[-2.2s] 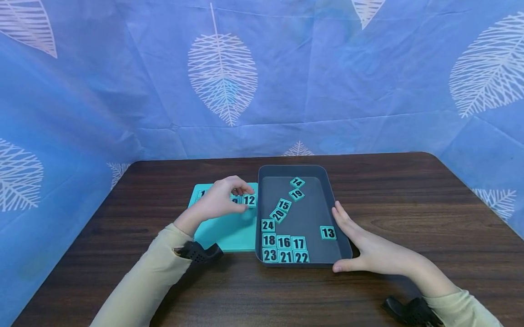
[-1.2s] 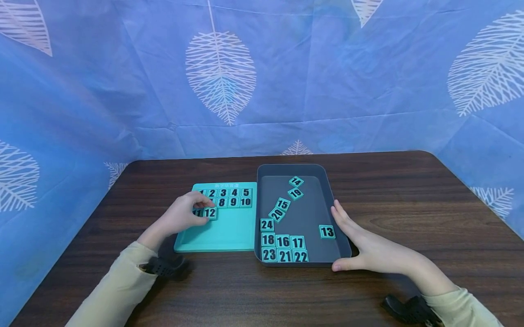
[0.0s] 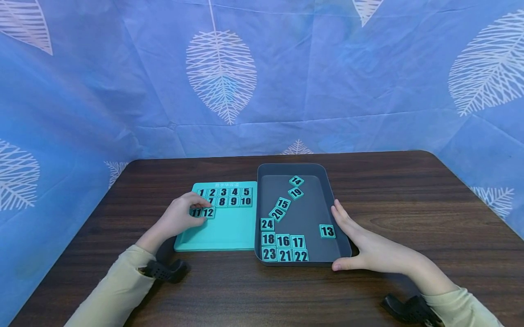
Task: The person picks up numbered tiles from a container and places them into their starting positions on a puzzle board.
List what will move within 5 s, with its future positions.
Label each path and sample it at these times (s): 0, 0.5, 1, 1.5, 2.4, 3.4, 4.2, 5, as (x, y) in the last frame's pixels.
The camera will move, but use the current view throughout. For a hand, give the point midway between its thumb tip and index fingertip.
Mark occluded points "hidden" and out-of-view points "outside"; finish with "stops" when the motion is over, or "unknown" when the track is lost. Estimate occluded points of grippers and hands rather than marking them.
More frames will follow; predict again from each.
left hand: (215, 214) (214, 213) (227, 205) (263, 199) (316, 207) (334, 226) (332, 234) (332, 228)

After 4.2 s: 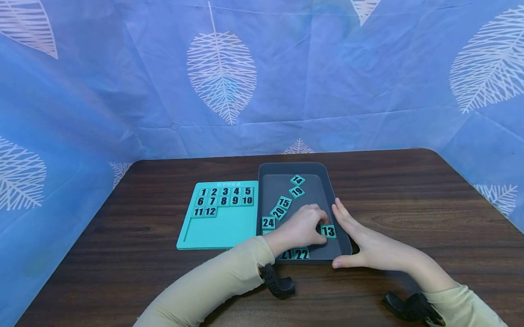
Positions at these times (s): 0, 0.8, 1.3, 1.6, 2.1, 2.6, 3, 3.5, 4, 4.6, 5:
teal number 13 tile: (328, 232) (329, 226) (314, 215) (298, 212) (264, 205) (239, 203) (226, 206) (223, 211) stops
left hand: (333, 232) (333, 226) (320, 216) (304, 213) (271, 205) (245, 203) (232, 206) (230, 211) stops

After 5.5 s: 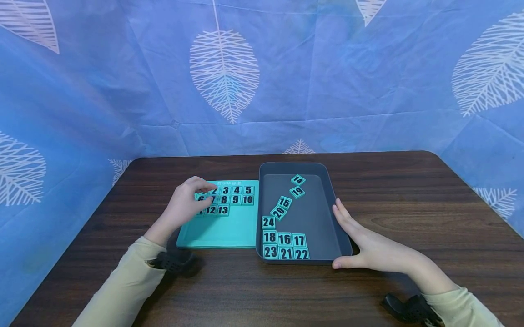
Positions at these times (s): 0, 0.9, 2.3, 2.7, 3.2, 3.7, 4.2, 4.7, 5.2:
left hand: (220, 194) (260, 178) (312, 164) (309, 169) (308, 177) (306, 181) (306, 183) (308, 175) (297, 172)

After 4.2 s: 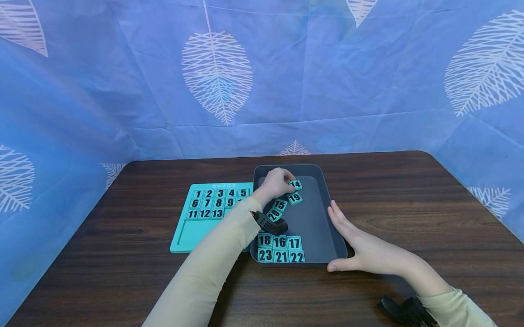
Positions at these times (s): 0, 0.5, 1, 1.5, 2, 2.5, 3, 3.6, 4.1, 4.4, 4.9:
teal number 14 tile: (296, 184) (298, 176) (286, 174) (258, 184) (237, 201) (232, 211) stops
left hand: (302, 184) (303, 176) (292, 174) (264, 185) (243, 201) (238, 211) (236, 213) (235, 214) (234, 214) (237, 205) (260, 196)

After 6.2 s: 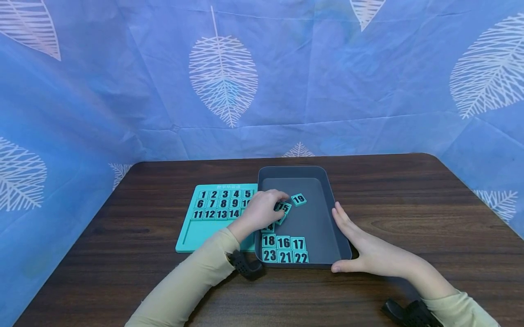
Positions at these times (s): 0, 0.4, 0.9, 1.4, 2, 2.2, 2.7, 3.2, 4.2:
teal number 15 tile: (284, 208) (283, 210) (283, 209) (283, 210) (282, 203) (276, 200) (253, 200) (246, 209) (246, 213)
left hand: (293, 204) (293, 207) (288, 206) (291, 210) (289, 203) (283, 201) (260, 200) (253, 209) (254, 214)

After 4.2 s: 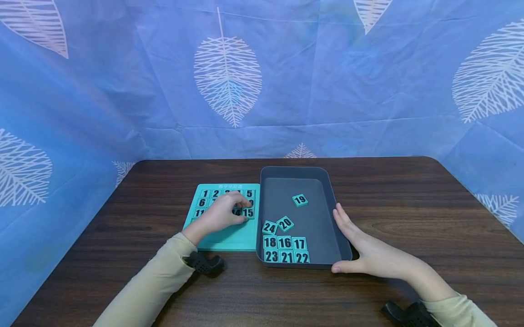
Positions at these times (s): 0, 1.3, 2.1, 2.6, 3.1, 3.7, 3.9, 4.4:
teal number 16 tile: (285, 243) (285, 243) (285, 243) (285, 243) (285, 242) (286, 234) (284, 232) (251, 214)
left hand: (256, 214) (270, 206) (296, 240) (294, 242) (292, 242) (294, 235) (292, 232) (257, 214)

